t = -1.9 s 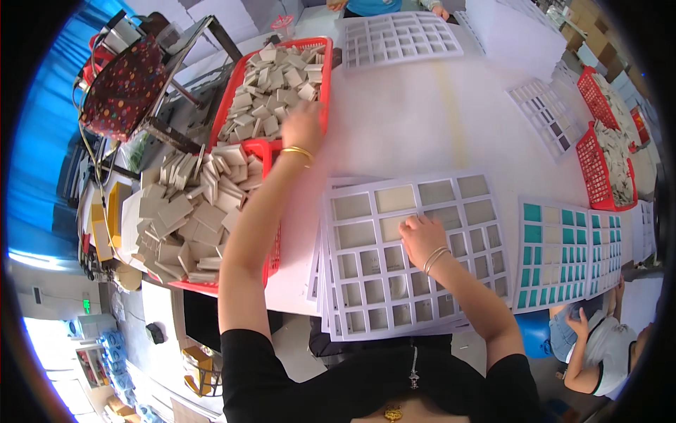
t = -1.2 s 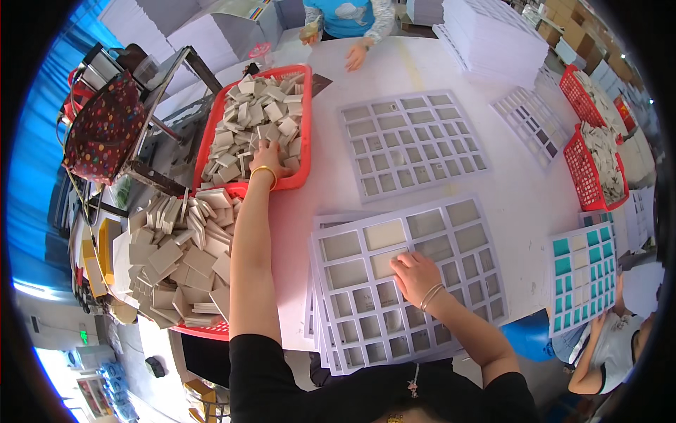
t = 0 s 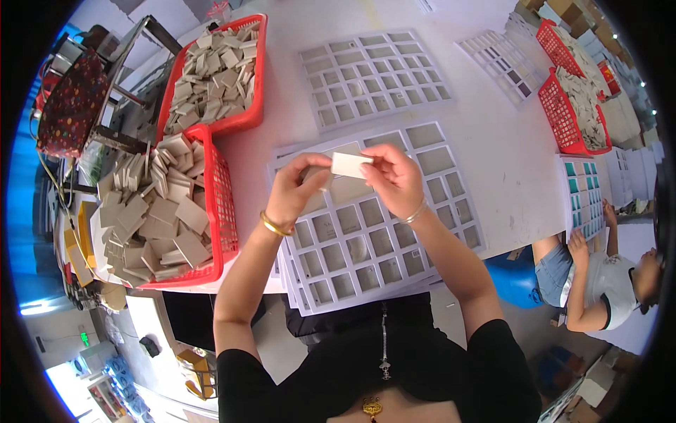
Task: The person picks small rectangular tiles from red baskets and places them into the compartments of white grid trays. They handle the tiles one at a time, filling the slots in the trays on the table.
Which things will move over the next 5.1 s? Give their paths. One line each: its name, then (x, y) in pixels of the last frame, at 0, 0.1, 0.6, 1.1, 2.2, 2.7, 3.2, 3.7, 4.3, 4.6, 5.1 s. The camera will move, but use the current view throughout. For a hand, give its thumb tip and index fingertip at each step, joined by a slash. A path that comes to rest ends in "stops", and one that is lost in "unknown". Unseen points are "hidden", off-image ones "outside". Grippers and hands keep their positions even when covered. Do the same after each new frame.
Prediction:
small beige tile: (352, 165) (367, 181) (377, 211) hidden hidden (373, 212) stops
small beige tile: hidden hidden (308, 226) (343, 222) hidden (350, 218) stops
small beige tile: hidden hidden hidden hidden (348, 212) (385, 240) (382, 242) (379, 242) (385, 241) stops
small beige tile: (314, 177) (302, 193) (310, 249) (331, 247) (335, 219) (360, 249) stops
left hand: (325, 175)/(328, 159) (309, 193)/(307, 173) (308, 221)/(311, 215) (332, 215)/(333, 215) (336, 213)/(332, 204) (357, 249)/(356, 236) (356, 244)/(352, 240) (348, 259)/(353, 248) (347, 266)/(352, 245) (297, 272)/(280, 253) (311, 273)/(292, 252)
right hand: (362, 168)/(363, 156) (375, 182)/(375, 171) (381, 205)/(377, 200) (346, 216)/(343, 208) (344, 219)/(344, 201) (391, 238)/(388, 229) (387, 241)/(383, 234) (389, 248)/(386, 244) (404, 244)/(394, 230) (476, 208)/(486, 198) (490, 213)/(489, 209)

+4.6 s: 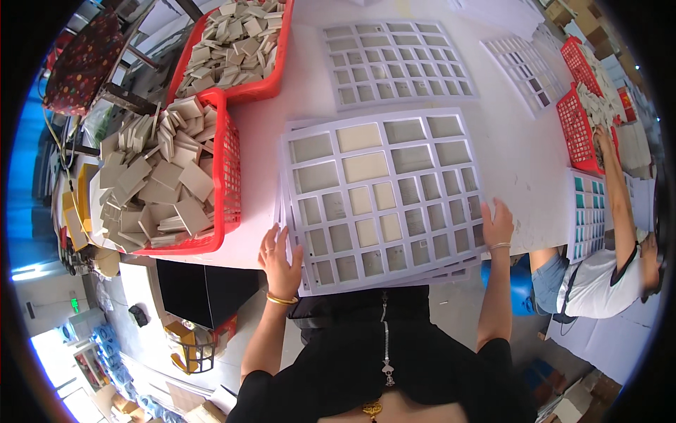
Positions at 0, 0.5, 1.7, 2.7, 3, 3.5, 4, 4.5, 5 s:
white grid tray: (386, 196) (397, 191) (534, 208) stops
large beige tile: hidden hidden hidden (344, 117) (425, 147) (389, 145) (352, 147) stops
large beige tile: hidden hidden hidden (186, 201) (353, 184) (359, 176) (359, 176) stops
left hand: (299, 250)/(283, 228) (315, 253)/(297, 229) (191, 206)/(169, 188) (177, 220)/(162, 212) (337, 184)/(333, 174) (339, 181)/(343, 173) (345, 197)/(350, 192) (327, 115)/(330, 112) (249, 92)/(242, 71)
right hand: (485, 207)/(496, 198) (498, 213)/(498, 210) (315, 144)/(304, 113) (365, 117)/(370, 98) (441, 153)/(446, 137) (404, 147)/(408, 134) (365, 141)/(367, 134) (362, 166)/(357, 161) (359, 171)/(354, 165)

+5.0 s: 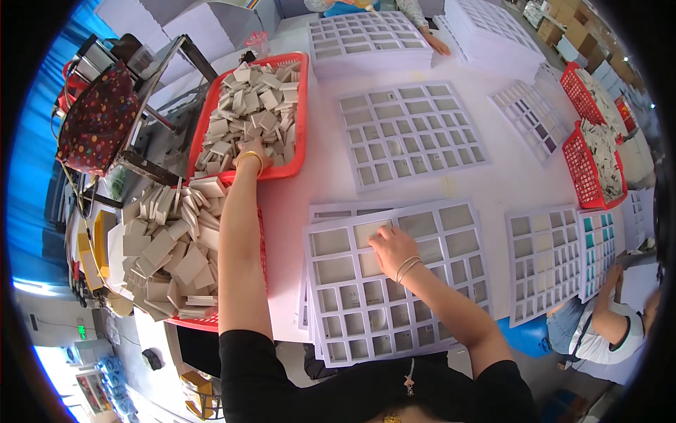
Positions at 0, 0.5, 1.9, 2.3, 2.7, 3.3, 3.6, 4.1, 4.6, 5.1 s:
small beige tile: hidden hidden hidden (387, 294) (407, 313) (406, 316) (404, 316) stops
small beige tile: hidden hidden (348, 297) (364, 297) (368, 287) (373, 287) stops
left hand: (268, 165)/(260, 141) (276, 152)/(275, 142) (346, 291)/(352, 282) (374, 296)/(377, 285) (367, 292)/(363, 279) (366, 289)/(373, 274) (363, 296)/(371, 285) (361, 304)/(376, 295) (276, 183)/(279, 176) (278, 159)/(270, 149)
right hand: (380, 250)/(375, 244) (375, 250)/(373, 244) (399, 282)/(396, 274) (382, 298)/(381, 283) (411, 312)/(409, 297) (412, 310)/(404, 300) (409, 313)/(405, 305) (411, 317)/(410, 313) (410, 324)/(411, 323) (407, 330)/(408, 328)

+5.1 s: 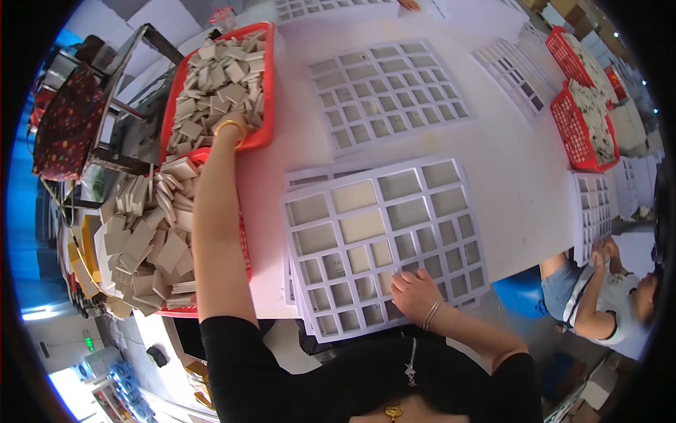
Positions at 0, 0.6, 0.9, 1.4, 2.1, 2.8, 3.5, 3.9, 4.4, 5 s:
white grid tray: (382, 251) (382, 251) (382, 251) (382, 251) (382, 244) (494, 202) (597, 219) stops
large beige tile: hidden hidden hidden hidden hidden hidden hidden hidden (156, 249) (266, 211)
large beige tile: hidden hidden hidden hidden hidden hidden hidden hidden (203, 254) (368, 226)
left hand: (251, 132)/(242, 122) (354, 277)/(355, 267) (362, 278)/(363, 272) (360, 298)/(368, 286) (313, 294)/(296, 276) (429, 263)/(420, 233) (207, 248)/(198, 236) (184, 249)/(167, 235) (159, 249)/(157, 248) (259, 210)/(251, 192)
right hand: (398, 298)/(399, 296) (393, 294)/(397, 289) (395, 296)/(397, 290) (392, 295)/(387, 285) (474, 243)/(480, 234) (571, 217)/(569, 214) (494, 180)/(504, 158) (249, 253)/(223, 230) (207, 246)/(202, 244) (384, 217)/(382, 209)

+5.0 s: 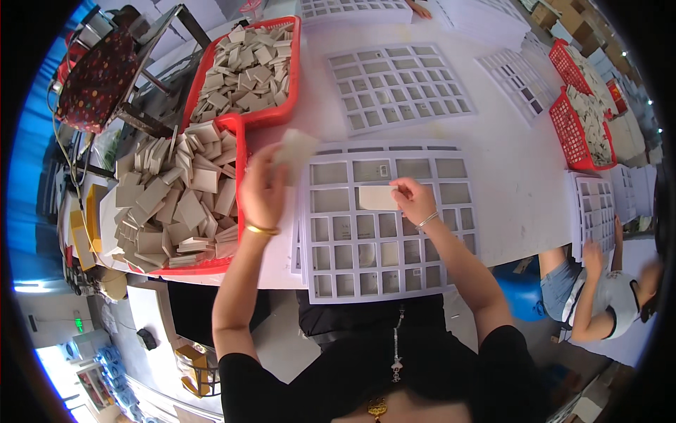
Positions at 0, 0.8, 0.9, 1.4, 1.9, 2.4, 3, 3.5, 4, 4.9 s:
large beige tile: (295, 154) (377, 169) (376, 169) stops
bunch of small beige tiles: hidden hidden hidden hidden hidden (263, 78) (248, 77) (333, 195) (331, 231) (338, 234)
small beige tile: hidden hidden hidden hidden hidden hidden hidden (365, 203) (366, 226) (366, 226)
left hand: (281, 166)/(277, 147) (358, 162)/(365, 157) (354, 164)/(358, 158) (350, 186)/(357, 186) (278, 91)/(272, 66) (268, 77)/(263, 71) (240, 69)/(243, 62) (328, 187)/(327, 177) (330, 238)/(329, 229) (341, 232)/(332, 216)
right hand: (393, 193)/(391, 186) (382, 208)/(378, 200) (385, 200)/(380, 188) (374, 205)/(376, 181) (374, 221)/(374, 183) (375, 221)/(375, 186) (369, 203)/(372, 175) (374, 202)/(376, 192) (373, 224)/(373, 220) (401, 219)/(397, 213)

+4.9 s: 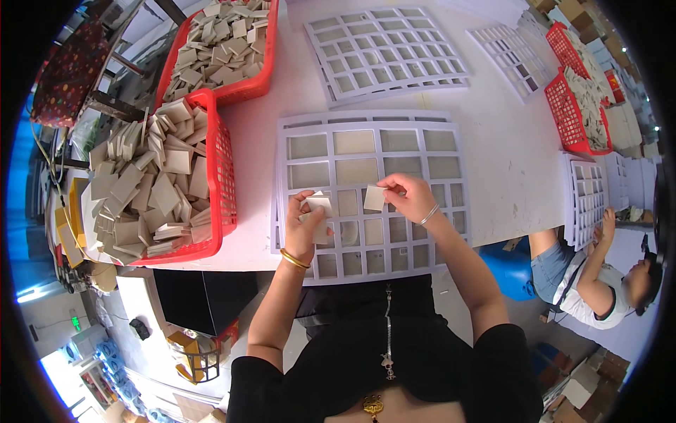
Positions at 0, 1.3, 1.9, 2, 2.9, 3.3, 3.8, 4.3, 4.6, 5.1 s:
white grid tray: (374, 201) (374, 201) (371, 200) (373, 200) (511, 190) (584, 199) stops
bunch of small beige tiles: (319, 211) (282, 237) (287, 290) (286, 291) (441, 245) (372, 205) (313, 215) (305, 211) (333, 203) (335, 188)
small beige tile: hidden hidden hidden hidden hidden (383, 205) (378, 171) (366, 185) stops
left hand: (322, 210)/(312, 192) (278, 232)/(275, 220) (290, 276)/(288, 278) (292, 277)/(288, 280) (446, 243)/(445, 238) (370, 205)/(369, 201) (306, 203)/(310, 193) (297, 201)/(304, 196) (323, 190)/(326, 190) (335, 187)/(332, 177)
right hand: (386, 194)/(382, 188) (357, 228)/(356, 224) (422, 192)/(428, 169) (461, 185)/(475, 170) (567, 189)/(576, 181) (385, 216)/(372, 195) (381, 177)/(373, 157) (371, 183)/(372, 173) (352, 192)/(349, 174) (379, 204)/(381, 195)

